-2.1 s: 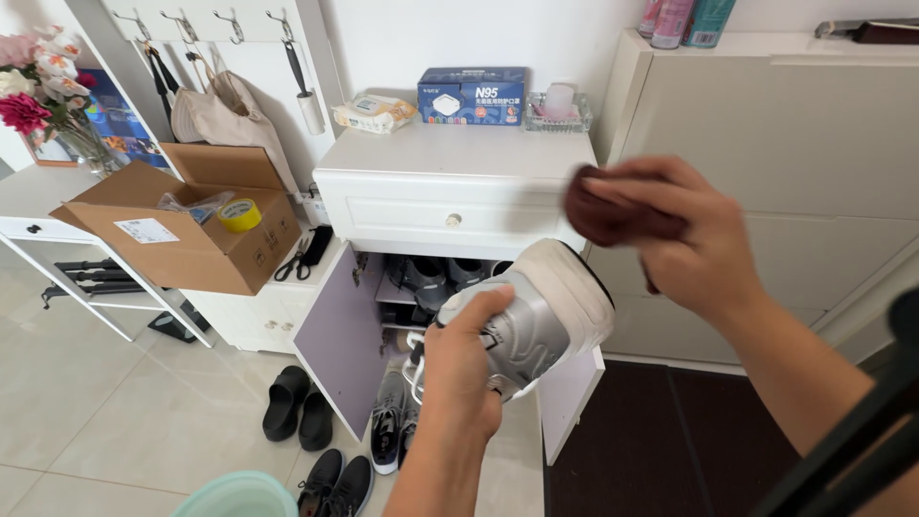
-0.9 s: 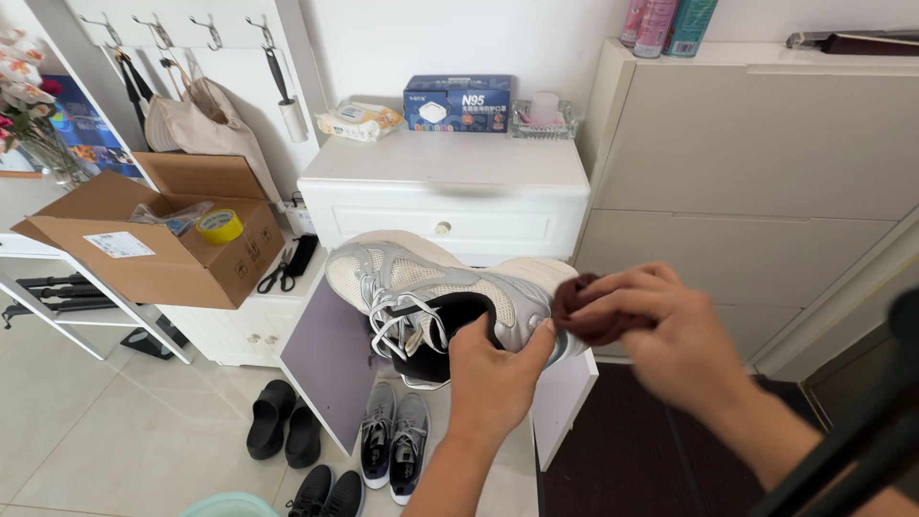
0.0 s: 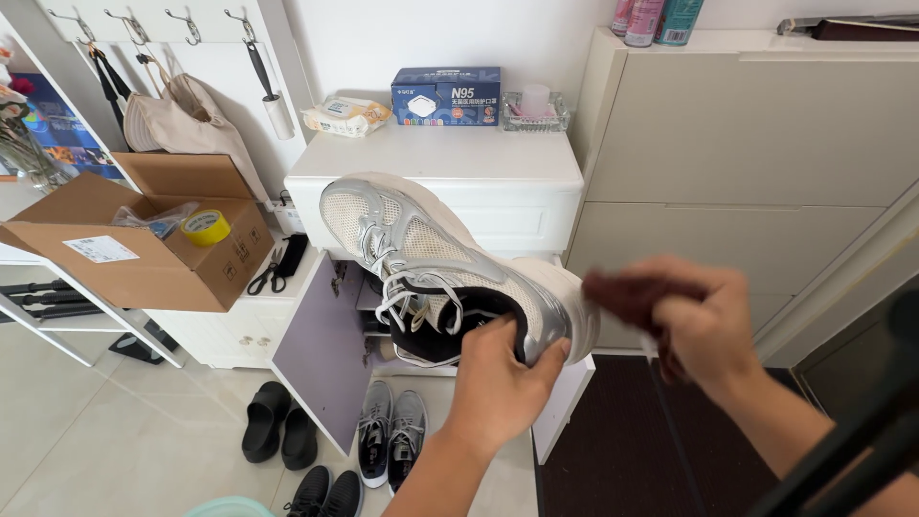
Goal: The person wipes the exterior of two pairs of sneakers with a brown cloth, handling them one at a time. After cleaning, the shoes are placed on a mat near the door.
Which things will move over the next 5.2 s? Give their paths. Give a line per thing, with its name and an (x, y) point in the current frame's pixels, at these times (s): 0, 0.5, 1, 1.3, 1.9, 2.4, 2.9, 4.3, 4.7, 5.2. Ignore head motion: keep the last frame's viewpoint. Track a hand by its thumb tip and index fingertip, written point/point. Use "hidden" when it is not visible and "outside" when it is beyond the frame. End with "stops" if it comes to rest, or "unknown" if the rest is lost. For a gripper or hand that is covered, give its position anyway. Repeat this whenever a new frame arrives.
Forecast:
silver and white sneaker: (452, 270) (455, 273) (473, 297) (429, 263) (419, 298) (447, 279) (462, 279) (458, 288) (445, 288) (457, 299)
brown cloth: (632, 304) (587, 350) (537, 266) (554, 396) (522, 346) (527, 308) (528, 293) (508, 244) (569, 289) (513, 299)
left hand: (560, 347)/(548, 336) (513, 262)/(490, 285) (402, 237)/(429, 238) (313, 224)/(358, 201) (302, 277)/(347, 246) (350, 272)/(395, 245) (373, 269)/(417, 243) (372, 264)/(415, 243) (354, 257)/(389, 243) (378, 265)/(417, 251)
right hand: (647, 312)/(604, 281) (594, 373)/(572, 337) (544, 312)/(519, 260) (568, 398)/(542, 358) (528, 372)/(505, 318) (528, 340)/(501, 285) (532, 327)/(508, 275) (538, 300)/(512, 240) (571, 305)/(559, 256) (523, 340)/(508, 281)

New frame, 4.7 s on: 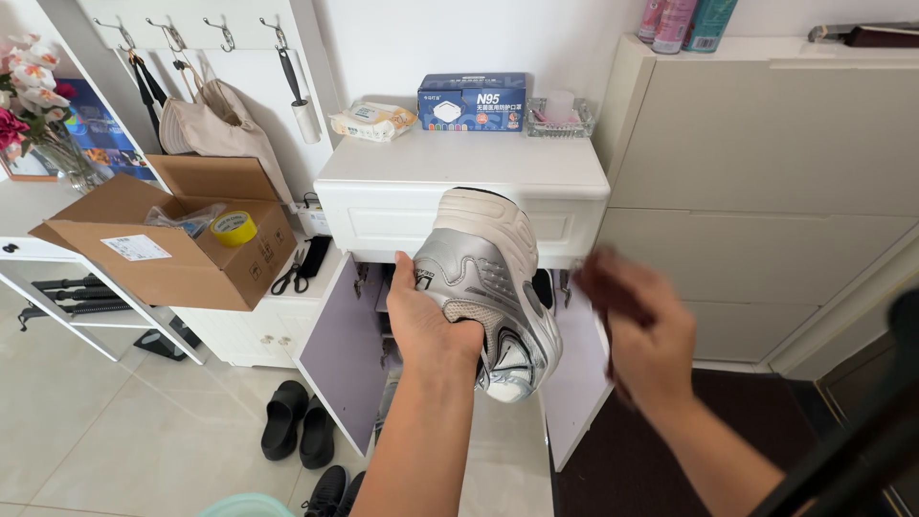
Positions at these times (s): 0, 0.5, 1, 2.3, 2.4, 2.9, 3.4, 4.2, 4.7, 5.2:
silver and white sneaker: (485, 290) (496, 301) (502, 328) (545, 323) (556, 324) (538, 315) (529, 298) (425, 247) (440, 230) (471, 224)
brown cloth: (609, 293) (553, 302) (551, 280) (595, 277) (573, 264) (592, 278) (584, 229) (484, 237) (566, 366) (549, 342)
left hand: (399, 259)/(430, 245) (420, 266)/(456, 254) (501, 270)/(489, 270) (554, 332)/(546, 325) (558, 330)/(551, 321) (564, 342)/(553, 330) (526, 224)/(509, 271) (363, 243)/(389, 200) (331, 265)/(350, 238) (334, 237)/(349, 206)
right hand: (611, 310)/(600, 261) (562, 343)/(549, 284) (603, 276)/(551, 284) (624, 270)/(599, 283) (593, 260)/(569, 270) (600, 268)/(544, 258) (600, 254)/(568, 207) (516, 275)/(486, 215) (572, 319)/(549, 315) (613, 264)/(526, 286)

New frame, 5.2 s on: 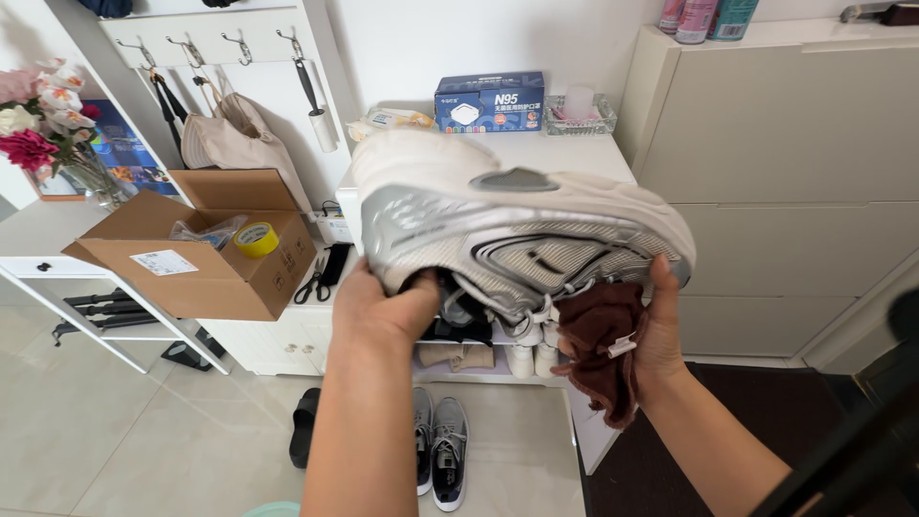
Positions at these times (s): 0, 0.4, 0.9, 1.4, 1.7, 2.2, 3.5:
silver and white sneaker: (517, 227) (510, 221) (453, 263) (421, 235) (428, 243) (435, 255) (420, 263)
brown cloth: (603, 345) (592, 333) (626, 360) (523, 246) (568, 296) (583, 303) (579, 217)
left hand: (378, 244)/(391, 212) (529, 243)/(508, 234) (453, 255)/(456, 266) (492, 273)/(486, 269) (483, 269)/(474, 267) (489, 282)/(479, 285) (439, 257)/(428, 255)
right hand: (671, 264)/(573, 288) (651, 241)/(562, 278) (601, 309)/(591, 310) (526, 261)/(527, 227) (566, 281)/(567, 262) (582, 305)/(572, 286) (574, 237)/(568, 189)

